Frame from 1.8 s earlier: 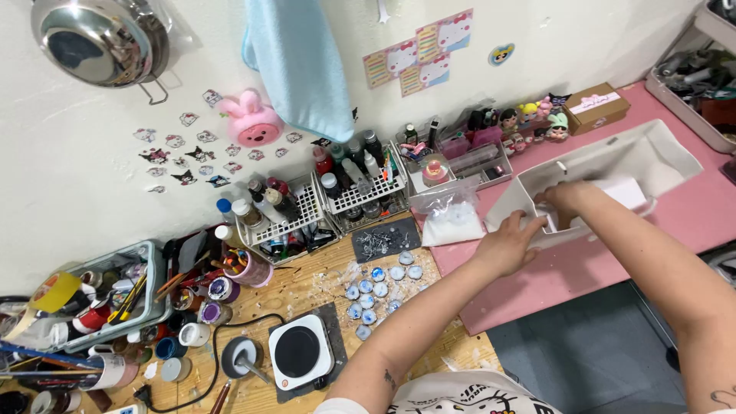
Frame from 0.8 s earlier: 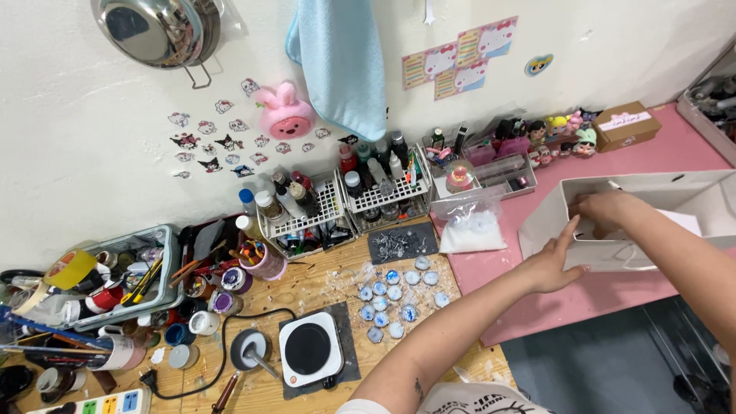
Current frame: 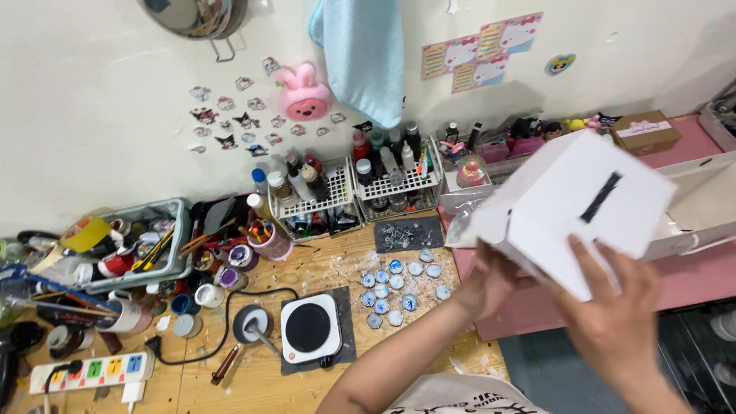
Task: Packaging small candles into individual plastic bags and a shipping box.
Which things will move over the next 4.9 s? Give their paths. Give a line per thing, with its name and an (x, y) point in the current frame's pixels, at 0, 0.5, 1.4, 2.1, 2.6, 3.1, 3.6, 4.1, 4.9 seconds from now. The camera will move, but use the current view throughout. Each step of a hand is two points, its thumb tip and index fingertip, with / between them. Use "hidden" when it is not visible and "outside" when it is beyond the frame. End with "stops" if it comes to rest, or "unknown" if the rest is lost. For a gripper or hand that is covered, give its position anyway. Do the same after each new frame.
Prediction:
white cardboard shipping box: (581, 213) (464, 283) (504, 291) (528, 289) (531, 283) (535, 293) (555, 301) (519, 274) (511, 250)
small clear plastic bag: hidden hidden hidden (576, 349) (574, 363) (576, 345) (641, 299) (577, 253) (535, 193)
left hand: (480, 263)/(506, 215) (409, 306)/(404, 280) (468, 313)/(452, 281) (517, 349)/(565, 344) (526, 345)/(552, 321) (546, 387)/(569, 340) (489, 320)/(471, 297) (487, 315)/(482, 302) (479, 298)/(464, 271)
right hand: (566, 301)/(544, 272) (494, 311)/(503, 281) (548, 305)/(561, 293) (575, 291)/(571, 287) (567, 344)/(554, 343) (582, 307)/(573, 309) (620, 315)/(630, 307) (587, 248)/(585, 239) (549, 191)/(544, 181)

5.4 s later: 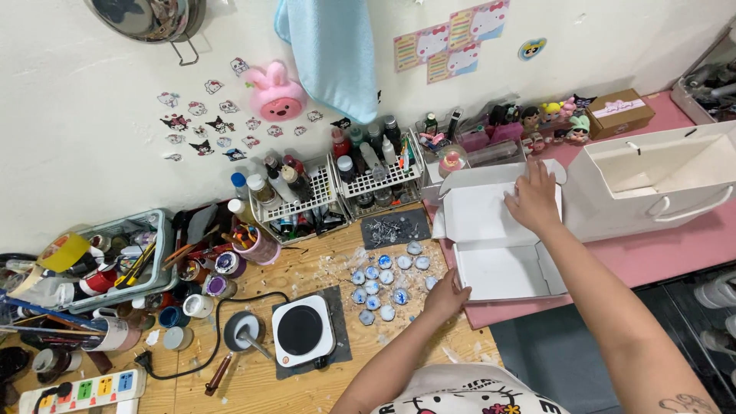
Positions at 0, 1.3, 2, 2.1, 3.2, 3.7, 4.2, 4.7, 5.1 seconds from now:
small clear plastic bag: hidden (388, 298) (408, 322) (406, 324) (377, 350) (370, 349) (370, 334) (378, 329) (380, 341)
blue and white tealight candle: (388, 313) (388, 313) (388, 313) (388, 313) (388, 313) (385, 312) (386, 297) (367, 303) (376, 300)
left hand: (469, 292)/(452, 268) (387, 285)/(388, 285) (398, 311)/(393, 297) (396, 315)/(398, 298) (379, 333)/(374, 333) (360, 323)/(361, 333) (357, 324)/(356, 318) (368, 311)/(361, 306) (374, 320)/(372, 316)
right hand: (506, 198)/(520, 188) (597, 212)/(616, 208) (417, 295)/(413, 289) (414, 300)/(410, 294) (401, 312)/(400, 289) (387, 327)/(386, 305) (388, 310)/(385, 284) (382, 307)/(359, 295) (388, 308)/(365, 296)

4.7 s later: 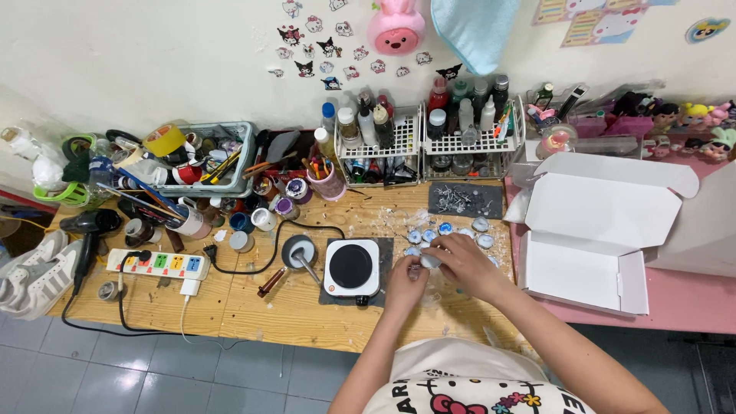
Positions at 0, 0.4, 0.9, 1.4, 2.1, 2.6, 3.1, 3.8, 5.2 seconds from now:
small clear plastic bag: (430, 287) (430, 300) (433, 296) (433, 294) (444, 277) (451, 271) (456, 278) (459, 266) (452, 276)
blue and white tealight candle: (430, 260) (438, 260) (441, 267) (439, 273) (442, 280) (451, 283) (456, 288) (456, 275) (451, 284)
left hand: (424, 268)/(418, 262) (429, 278)/(428, 274) (429, 277)/(430, 271) (432, 271)/(433, 267) (439, 259)/(439, 253) (436, 251)/(426, 234) (436, 254)/(444, 251) (450, 253)/(441, 237) (438, 273)/(439, 268)
right hand: (444, 268)/(425, 250) (449, 271)/(429, 252) (452, 277)/(434, 257) (458, 277)/(433, 258) (459, 260)/(452, 253) (470, 253)/(462, 244) (480, 256)/(469, 254) (478, 254)/(483, 241) (468, 285)/(462, 284)

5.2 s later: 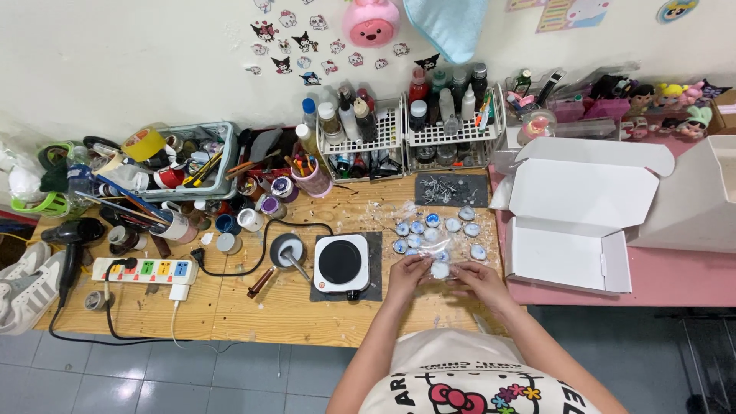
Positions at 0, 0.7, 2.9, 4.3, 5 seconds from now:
white paper gift bag: (690, 195) (690, 195) (609, 244) (479, 298) (424, 261)
small clear plastic bag: (439, 262) (427, 286) (433, 279) stops
blue and white tealight candle: (439, 270) (426, 290) (431, 283) stops
bunch of clear plastic bags: hidden hidden (551, 229) (447, 288) (483, 226)
left hand: (426, 260)/(428, 255) (417, 283)/(414, 278) (483, 260)/(463, 191) (408, 314)/(414, 315) (352, 289)/(359, 283)
right hand: (456, 270)/(450, 269) (440, 291)/(441, 289) outside (455, 264)/(458, 265) (530, 218)/(523, 192)

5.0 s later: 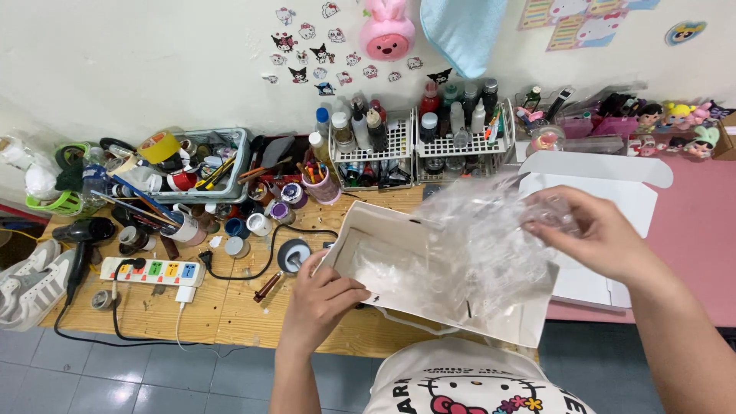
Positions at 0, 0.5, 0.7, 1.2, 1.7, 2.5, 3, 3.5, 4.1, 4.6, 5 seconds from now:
white paper gift bag: (431, 274) (352, 253) (339, 249) (360, 250) (402, 246) (581, 229) outside outside (681, 223) stops
bunch of clear plastic bags: (489, 241) (500, 207) (500, 244) (563, 243) (579, 229) stops
small clear plastic bag: hidden hidden hidden hidden hidden hidden hidden (512, 253) (508, 272) (515, 272) (489, 272)
left hand: (359, 299)/(366, 293) (292, 294)/(294, 285) (280, 296)/(282, 284) (295, 293)/(297, 283) (329, 280)/(332, 270) (486, 237)/(492, 229) (719, 235)/outside (499, 255)/(503, 239) (502, 282)/(501, 279) (502, 280)/(504, 275) (471, 268)/(471, 268)
right hand: (535, 235)/(529, 209) (533, 244)/(533, 223) (526, 249)/(530, 234) (595, 251)/(611, 241) (537, 278)/(559, 223) (644, 318)/(715, 293) outside outside (549, 273)/(546, 266) (533, 289)/(511, 232) (580, 243)/(583, 236)

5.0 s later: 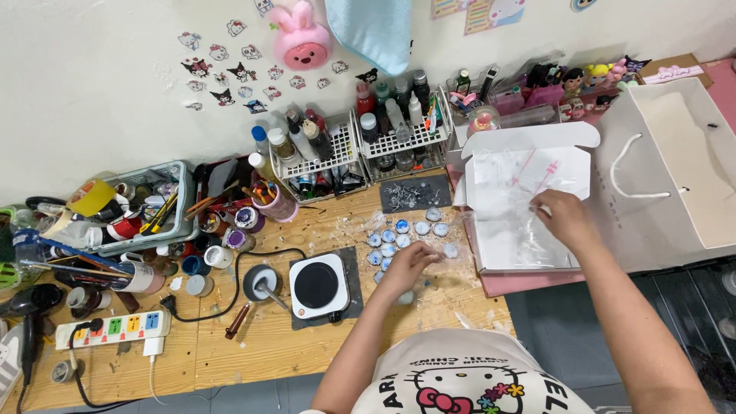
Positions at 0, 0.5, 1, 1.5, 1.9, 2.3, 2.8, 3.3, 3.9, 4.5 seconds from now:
small clear plastic bag: (451, 260) (422, 263) (404, 287) (404, 296) (406, 291) (403, 290) (401, 287) (410, 281) stops
blue and white tealight candle: (451, 250) (451, 250) (451, 250) (451, 250) (451, 250) (447, 249) (447, 271) (409, 261) (407, 269) (412, 268)
left hand: (434, 259)/(433, 259) (410, 261)/(412, 260) (401, 288)/(386, 272) (397, 309)/(394, 298) (397, 301)/(394, 298) (388, 285)/(394, 293) (392, 278)/(392, 276) (408, 273)/(405, 259) (410, 271)/(406, 256) (403, 261)/(406, 253)
right hand: (531, 214)/(531, 207) (465, 242)/(483, 196) (421, 272)/(416, 267) (415, 289)/(410, 291) (438, 265)/(434, 263) (440, 263)/(453, 248) (442, 281)/(449, 267) (423, 268)/(404, 254) (427, 284)/(398, 259) (428, 272)/(425, 262)

